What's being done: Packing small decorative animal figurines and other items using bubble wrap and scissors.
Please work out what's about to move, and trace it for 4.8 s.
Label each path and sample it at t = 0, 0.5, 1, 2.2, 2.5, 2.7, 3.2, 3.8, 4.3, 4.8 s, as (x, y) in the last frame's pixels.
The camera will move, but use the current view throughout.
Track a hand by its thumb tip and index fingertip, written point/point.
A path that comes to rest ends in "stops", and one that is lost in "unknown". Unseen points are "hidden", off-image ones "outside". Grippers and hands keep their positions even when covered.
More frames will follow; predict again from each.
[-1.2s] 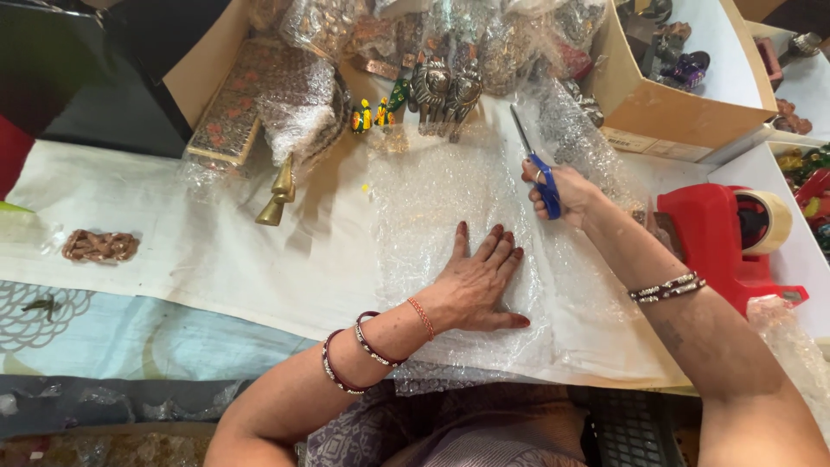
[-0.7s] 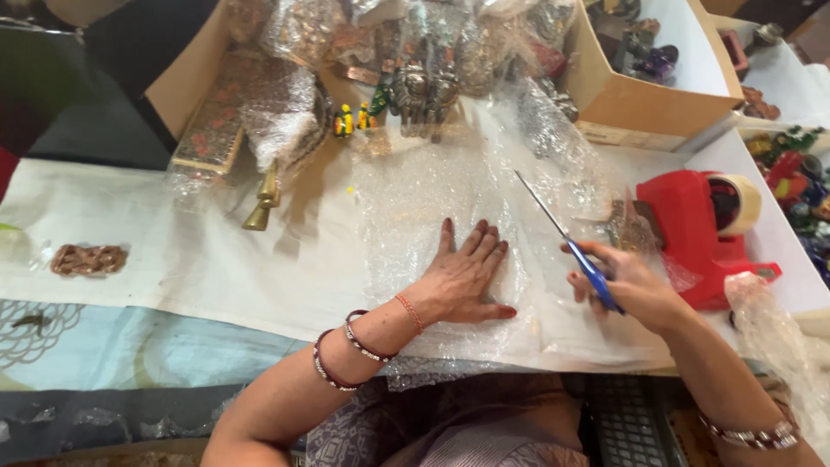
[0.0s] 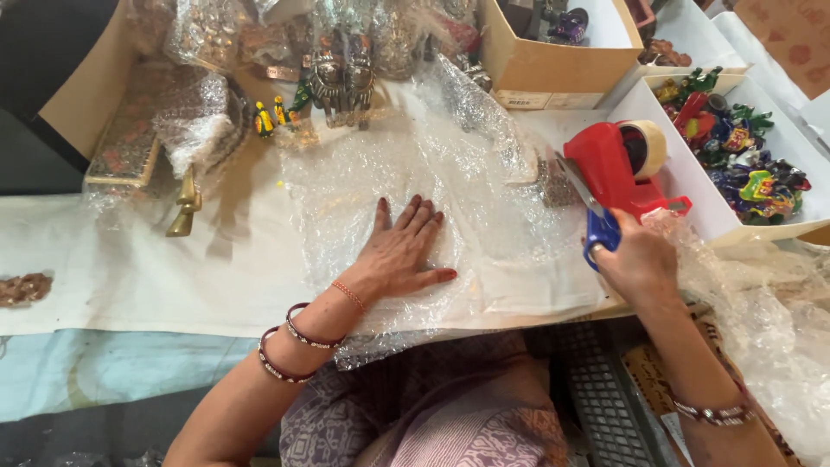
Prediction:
blue-handled scissors: (595, 218) (566, 192) (549, 186) stops
clear bubble wrap piece: (493, 162) (493, 162) (482, 174) (443, 191) (422, 195) stops
left hand: (453, 274)/(435, 210) (452, 273)/(435, 210) (451, 272)/(433, 208) (424, 233)/(404, 231) (375, 174)/(364, 156) (402, 200)/(391, 181) (392, 198)/(392, 197) (392, 200)/(380, 172) (386, 206)/(398, 181) (387, 205)/(382, 193)
right hand: (594, 244)/(616, 209) (575, 209)/(584, 190) (478, 207)/(481, 195) (498, 167)/(508, 147) (434, 153)/(398, 130) (441, 152)/(374, 140) (424, 184)/(361, 167) (421, 170)/(424, 160) (407, 180)/(413, 159) (424, 167)/(428, 165)

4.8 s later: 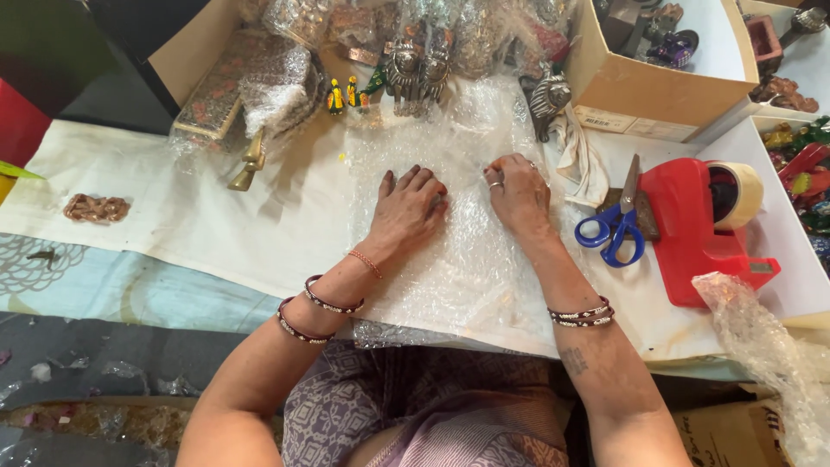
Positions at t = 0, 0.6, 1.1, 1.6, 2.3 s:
clear bubble wrap piece: (477, 208) (478, 211) (433, 208) (428, 197) (428, 207)
left hand: (443, 206)/(440, 193) (449, 210)/(436, 176) (403, 158)/(390, 121) (387, 146)/(356, 96) (439, 194)/(444, 161)
right hand: (487, 174)/(492, 172) (523, 140)/(527, 146) (435, 213)/(427, 203) (436, 216)/(442, 187) (444, 214)/(452, 169)

